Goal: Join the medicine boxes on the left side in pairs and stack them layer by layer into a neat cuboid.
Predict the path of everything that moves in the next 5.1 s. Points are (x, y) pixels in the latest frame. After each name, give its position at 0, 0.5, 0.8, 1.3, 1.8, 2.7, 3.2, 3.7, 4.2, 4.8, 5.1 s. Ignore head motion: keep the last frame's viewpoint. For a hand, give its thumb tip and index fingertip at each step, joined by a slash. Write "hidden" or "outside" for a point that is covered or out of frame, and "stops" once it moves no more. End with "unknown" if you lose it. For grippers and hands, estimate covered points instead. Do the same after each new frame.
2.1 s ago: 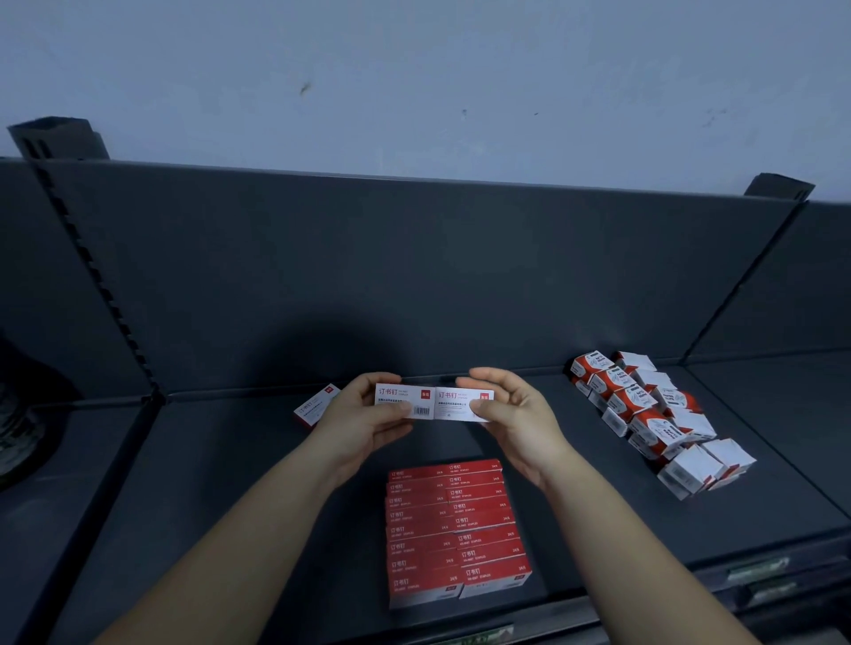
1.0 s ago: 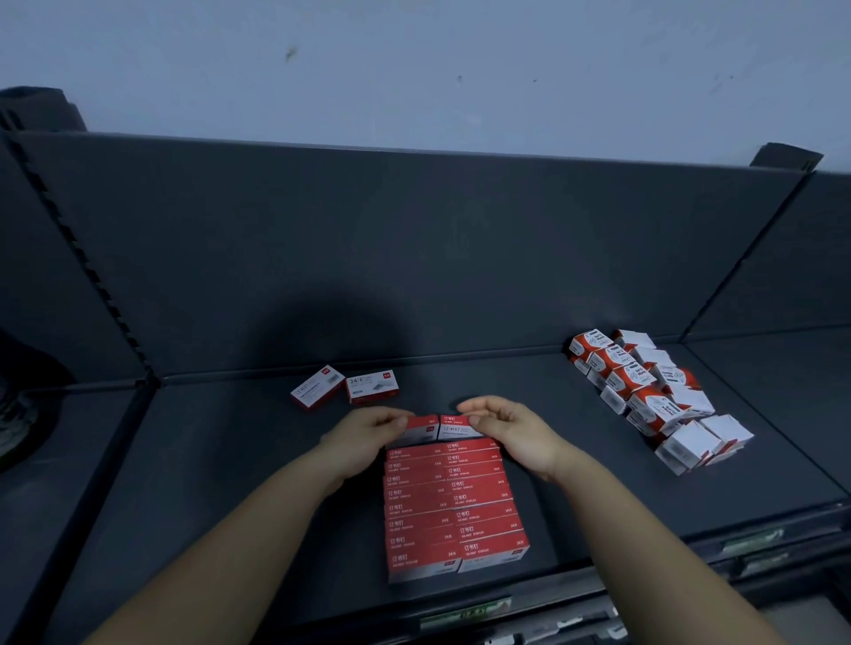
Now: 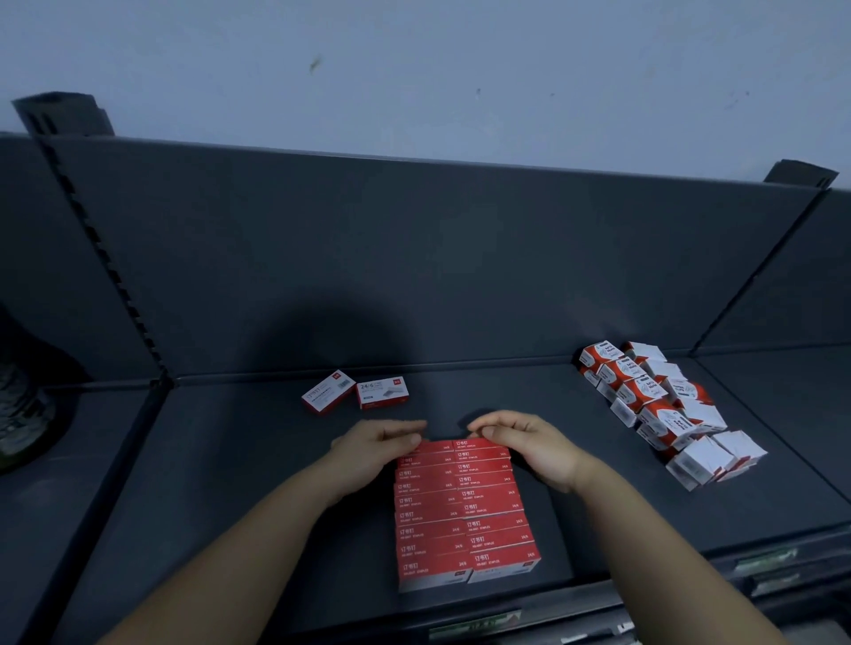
red and white staple box: (328, 391) (329, 390) (328, 390) (346, 388) (393, 369) (414, 374) (415, 375) (422, 377) (419, 426) (424, 432) (428, 435)
red and white staple box: (382, 392) (382, 392) (382, 392) (416, 399) (452, 375) (474, 385) (478, 375) (485, 380) (481, 425) (477, 433) (476, 435)
left hand: (424, 436)/(428, 423) (336, 405)/(311, 376) (328, 404)/(319, 378) (339, 410)/(342, 375) (381, 395)/(389, 359) (401, 399)/(409, 358) (402, 400)/(410, 357) (407, 400)/(418, 359) (397, 429)/(412, 415) (397, 440)/(416, 431) (403, 437)/(416, 436)
right hand: (482, 432)/(468, 431) (410, 401)/(411, 380) (389, 400)/(400, 368) (426, 412)/(430, 391) (463, 386)/(462, 361) (476, 382)/(483, 365) (473, 380)/(481, 356) (479, 386)/(488, 368) (485, 424)/(495, 422) (483, 430)/(471, 432) (481, 433)/(468, 434)

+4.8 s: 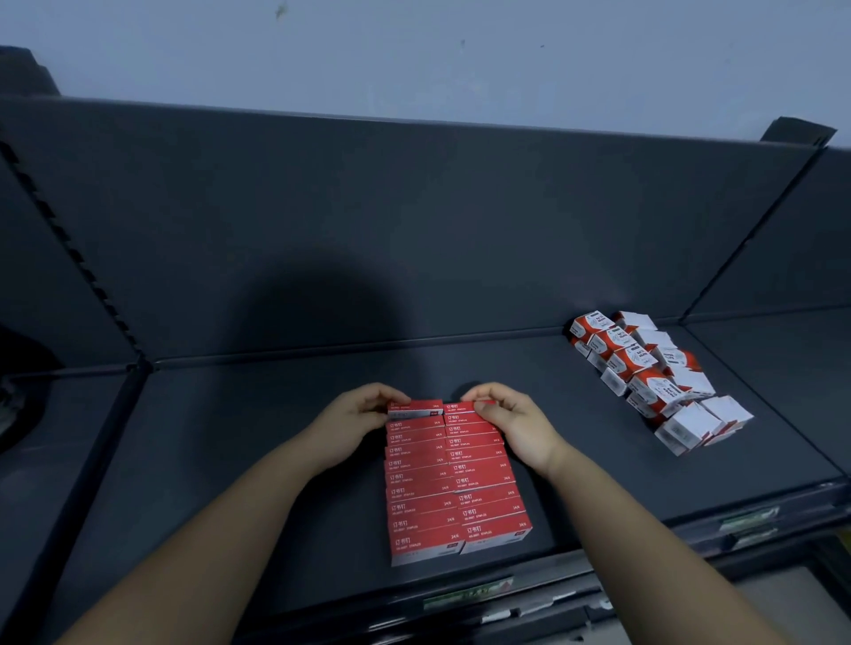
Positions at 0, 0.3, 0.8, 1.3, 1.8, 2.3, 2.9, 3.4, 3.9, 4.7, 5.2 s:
left hand: (388, 417)/(407, 407) (393, 414)/(407, 412) (392, 402)/(413, 408) (384, 417)/(400, 398) (397, 424)/(383, 399) (408, 409)/(400, 404) (436, 390)/(442, 385) (463, 414)/(452, 412) (473, 434)/(467, 386) (401, 441)/(446, 451) (447, 582)/(409, 424)
right hand: (475, 404)/(462, 406) (473, 407)/(459, 409) (476, 396)/(461, 397) (498, 400)/(485, 386) (483, 416)/(487, 389) (477, 416)/(486, 389) (474, 415)/(481, 384) (476, 420)/(478, 386) (491, 409)/(486, 388) (507, 433)/(485, 413) (481, 558)/(487, 414)

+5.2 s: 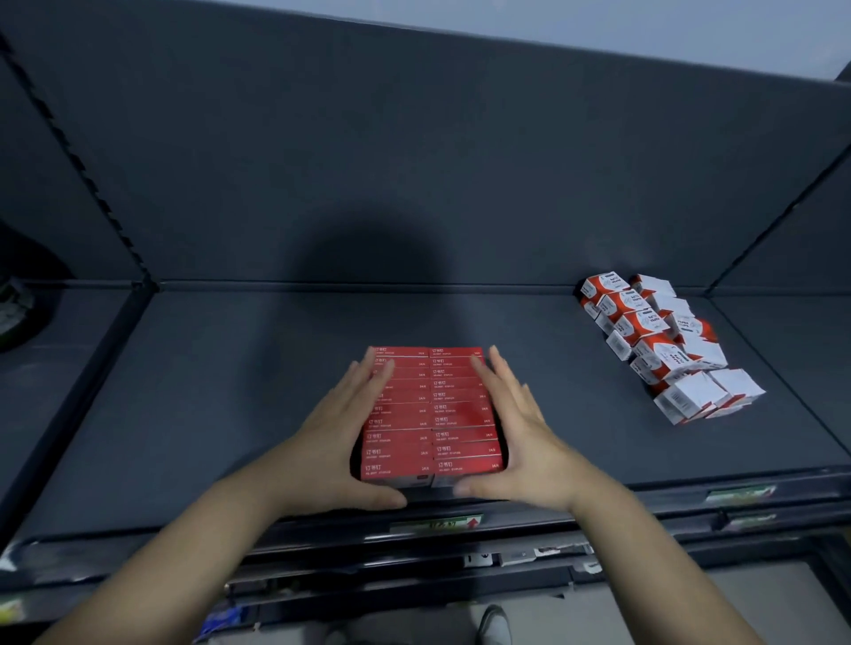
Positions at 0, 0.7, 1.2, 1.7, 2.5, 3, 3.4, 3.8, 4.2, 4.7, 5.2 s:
left hand: (411, 508)/(391, 357) (401, 494)/(395, 353) (407, 498)/(400, 357) (353, 365)/(368, 349) (355, 319)/(365, 316) (376, 325)/(386, 312) (379, 325)/(385, 312) (422, 357)/(412, 303) (437, 368)/(428, 323) (438, 369)/(430, 323) (444, 400)/(428, 341)
right hand: (448, 491)/(472, 356) (452, 485)/(453, 358) (450, 485)/(453, 359) (489, 364)/(472, 354) (495, 334)/(482, 334) (465, 351)/(480, 333) (463, 352)/(479, 332) (448, 361)/(461, 312) (435, 372)/(438, 330) (434, 371)/(436, 332) (421, 416)/(435, 351)

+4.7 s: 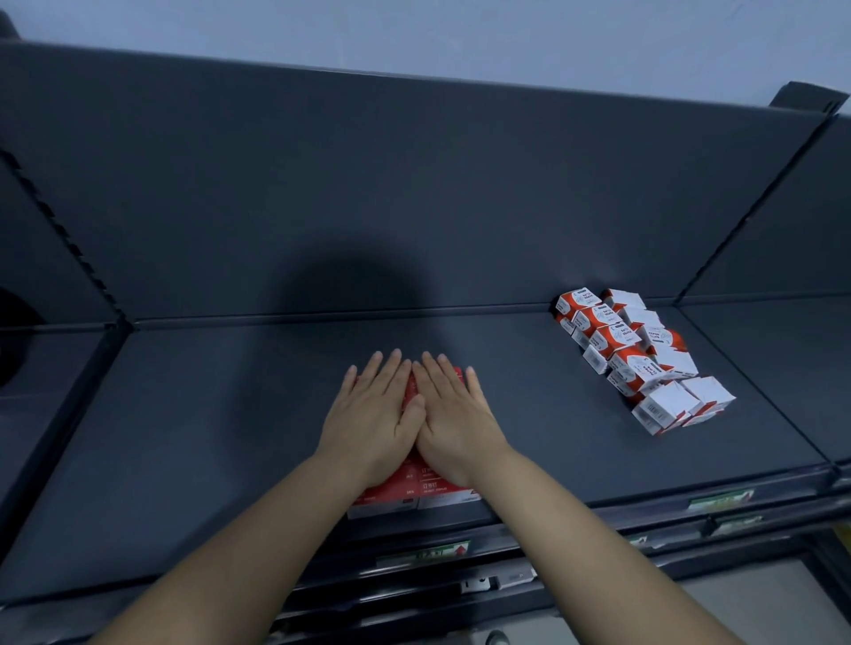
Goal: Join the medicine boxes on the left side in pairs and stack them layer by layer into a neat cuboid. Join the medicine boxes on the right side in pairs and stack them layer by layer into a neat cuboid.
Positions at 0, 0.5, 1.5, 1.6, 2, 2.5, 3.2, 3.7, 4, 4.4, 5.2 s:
orange and white paper clip box: (668, 404) (668, 404) (668, 404) (668, 404) (668, 404) (668, 404) (668, 404) (674, 406) (660, 404) (644, 398) (719, 392)
orange and white paper clip box: (707, 394) (707, 394) (707, 394) (707, 394) (707, 394) (707, 394) (707, 394) (712, 396) (690, 396) (685, 386) (783, 390)
left hand: (416, 397)/(408, 350) (423, 428)/(406, 368) (529, 384)/(491, 331) (568, 385)/(521, 329) (598, 381)/(554, 326) (644, 402)/(586, 337) (694, 380)/(653, 332) (690, 432)/(672, 356) (665, 436)/(668, 379) (648, 420)/(644, 381) (729, 424)/(719, 370)
right hand: (413, 398)/(415, 358) (402, 445)/(414, 377) (610, 377)/(611, 320) (647, 375)/(641, 320) (695, 375)/(689, 325) (694, 378)/(692, 327) (699, 356)/(681, 313) (708, 410)/(688, 357) (690, 418)/(680, 381) (679, 403)/(678, 378) (773, 389)/(766, 374)

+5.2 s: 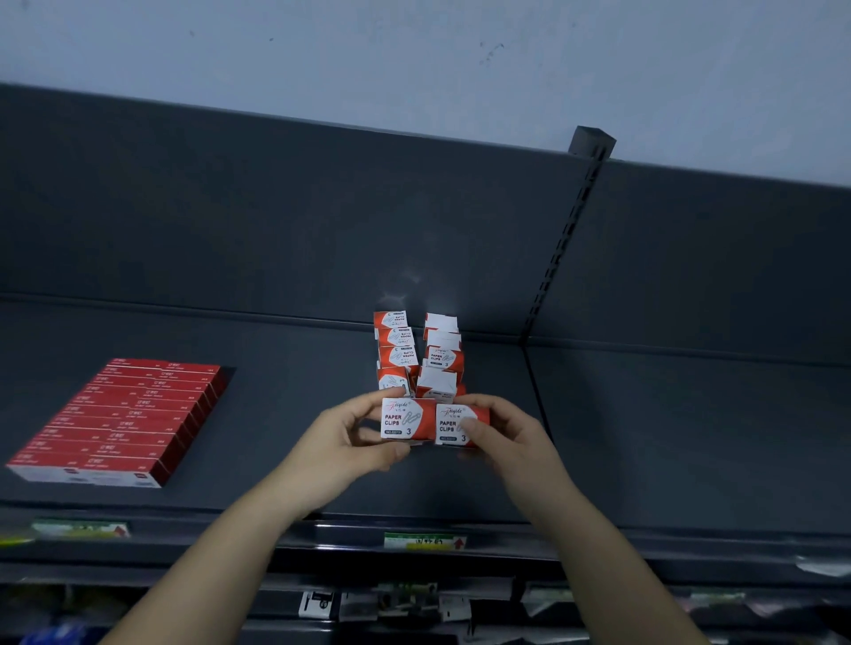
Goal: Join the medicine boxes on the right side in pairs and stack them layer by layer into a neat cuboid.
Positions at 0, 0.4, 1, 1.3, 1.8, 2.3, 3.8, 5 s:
orange and white paper clip box: (408, 419) (404, 422) (395, 483) (355, 486) (350, 496) stops
orange and white paper clip box: (461, 424) (458, 428) (443, 486) (404, 488) (401, 496) stops
orange and white paper clip box: hidden hidden (401, 427) (401, 427) (401, 427) (401, 427) (399, 399) (420, 390)
orange and white paper clip box: hidden hidden (442, 421) (442, 421) (442, 421) (442, 421) (451, 394) (473, 411)
left hand: (403, 452)/(410, 396) (399, 447)/(404, 391) (383, 499)/(403, 470) (342, 506)/(360, 484) (344, 514)/(358, 489) (356, 468)/(363, 450) (402, 376)/(417, 386) (421, 380)/(434, 374)
right hand: (460, 423)/(452, 406) (468, 448)/(449, 409) (434, 498)/(425, 463) (398, 498)/(386, 470) (385, 493)/(380, 480) (411, 463)/(405, 443) (447, 410)/(453, 373) (479, 405)/(465, 383)

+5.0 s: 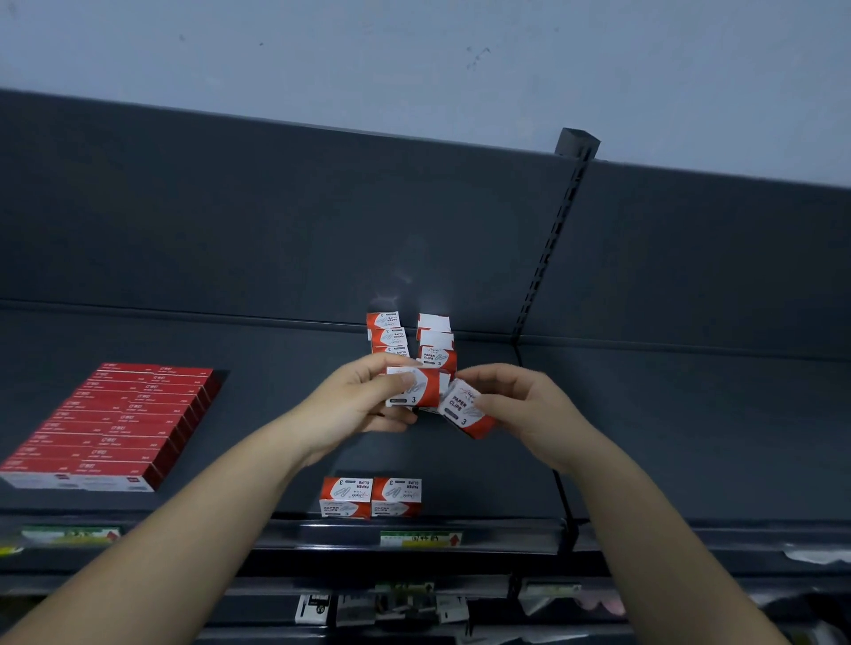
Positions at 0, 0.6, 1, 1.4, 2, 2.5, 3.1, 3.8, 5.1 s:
orange and white paper clip box: (414, 387) (417, 390) (419, 390) (449, 423) (456, 482) (453, 490) (447, 491) (446, 500) (446, 500)
orange and white paper clip box: (467, 407) (471, 392) (473, 394) (499, 419) (511, 484) (500, 492) (486, 489) (495, 500) (495, 503)
left hand: (415, 377)/(427, 372) (402, 361)/(434, 369) (406, 366)/(430, 375) (444, 421)/(458, 402) (464, 493)/(470, 461) (437, 504)/(456, 451) (424, 505)/(436, 468) (382, 518)/(395, 463) (366, 421)/(377, 389)
right hand: (472, 401)/(457, 380) (473, 379)/(465, 368) (475, 379)/(472, 371) (499, 407)/(497, 393) (503, 483)/(501, 463) (489, 499)/(476, 469) (454, 501)/(439, 473) (483, 513)/(469, 477) (461, 430)/(455, 409)

